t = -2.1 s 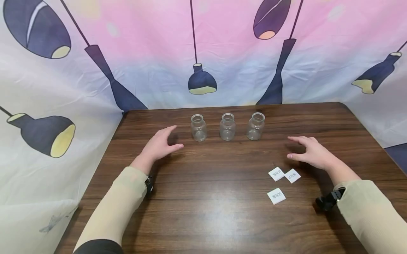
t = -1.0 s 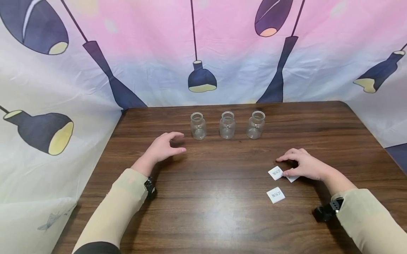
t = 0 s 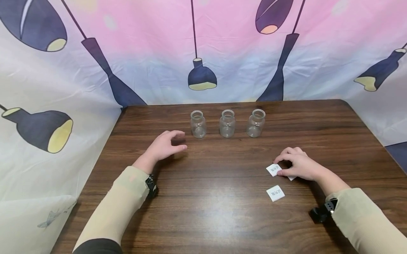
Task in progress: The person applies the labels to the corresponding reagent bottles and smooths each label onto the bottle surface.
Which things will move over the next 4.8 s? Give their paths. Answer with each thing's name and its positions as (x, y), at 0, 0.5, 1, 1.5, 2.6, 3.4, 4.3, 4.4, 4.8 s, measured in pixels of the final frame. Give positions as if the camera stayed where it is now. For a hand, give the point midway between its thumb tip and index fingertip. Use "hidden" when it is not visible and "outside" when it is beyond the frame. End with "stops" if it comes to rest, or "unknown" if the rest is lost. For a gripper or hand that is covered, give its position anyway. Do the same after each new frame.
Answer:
white printed adhesive label: (274, 169) (273, 169) (267, 161) (256, 154) (236, 144) (226, 144) (222, 144) stops
left hand: (180, 140) (181, 140) (181, 140) (187, 144) (204, 146) (214, 148) stops
right hand: (271, 169) (271, 170) (264, 162) (253, 156) (234, 146) (223, 147) (220, 143) (220, 144) (216, 147)

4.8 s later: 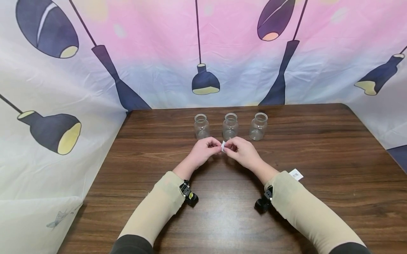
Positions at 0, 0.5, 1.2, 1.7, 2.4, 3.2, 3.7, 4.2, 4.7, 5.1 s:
white label backing paper: hidden hidden hidden hidden (222, 149) (215, 150) (214, 150) (204, 156) (196, 159) (192, 159)
left hand: (217, 148) (217, 148) (217, 149) (215, 149) (214, 149) (206, 150) (203, 150) (195, 155) (186, 156) (180, 155)

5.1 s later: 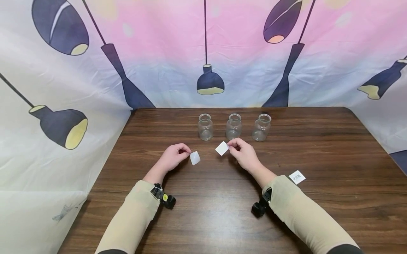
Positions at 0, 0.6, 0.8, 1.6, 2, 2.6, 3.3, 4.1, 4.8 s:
white printed adhesive label: (222, 148) (216, 147) (213, 146) (208, 141) (208, 141) (208, 142) (206, 138) stops
left hand: (184, 154) (188, 149) (191, 149) (197, 147) (198, 145) (197, 145) (198, 140) (196, 136) (196, 136)
right hand: (224, 147) (218, 145) (214, 144) (209, 139) (208, 138) (207, 141) (205, 139) (205, 136) (206, 135)

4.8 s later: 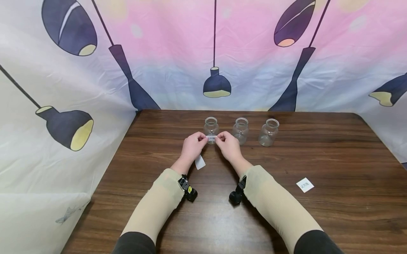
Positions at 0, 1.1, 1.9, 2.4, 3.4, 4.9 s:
left hand: (202, 139) (198, 135) (201, 129) (202, 129) (201, 128) (202, 132)
right hand: (211, 138) (214, 137) (213, 130) (210, 130) (211, 130) (211, 134)

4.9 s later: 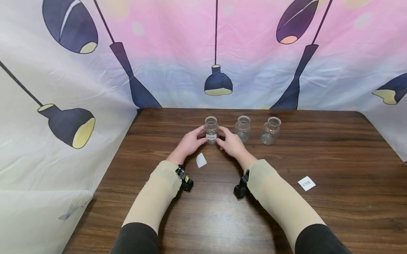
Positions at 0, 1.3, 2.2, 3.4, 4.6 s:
left hand: (203, 130) (194, 138) (194, 140) (197, 145) (197, 145)
right hand: (212, 132) (226, 144) (254, 143) (272, 161) (278, 180)

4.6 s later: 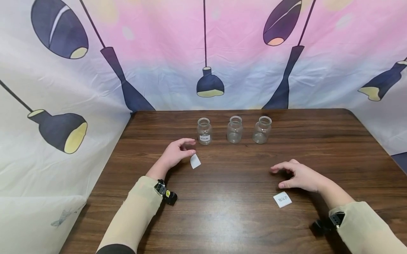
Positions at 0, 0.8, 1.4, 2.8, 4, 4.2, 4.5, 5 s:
white printed adhesive label: (282, 199) (282, 200) (280, 190) (274, 183) (257, 163) (254, 160) (250, 157) (242, 154)
left hand: (190, 146) (190, 147) (189, 146) (192, 146) (206, 150) (210, 151) (215, 153) (222, 153)
right hand: (270, 177) (271, 188) (271, 183) (267, 183) (251, 162) (249, 160) (244, 157) (237, 154)

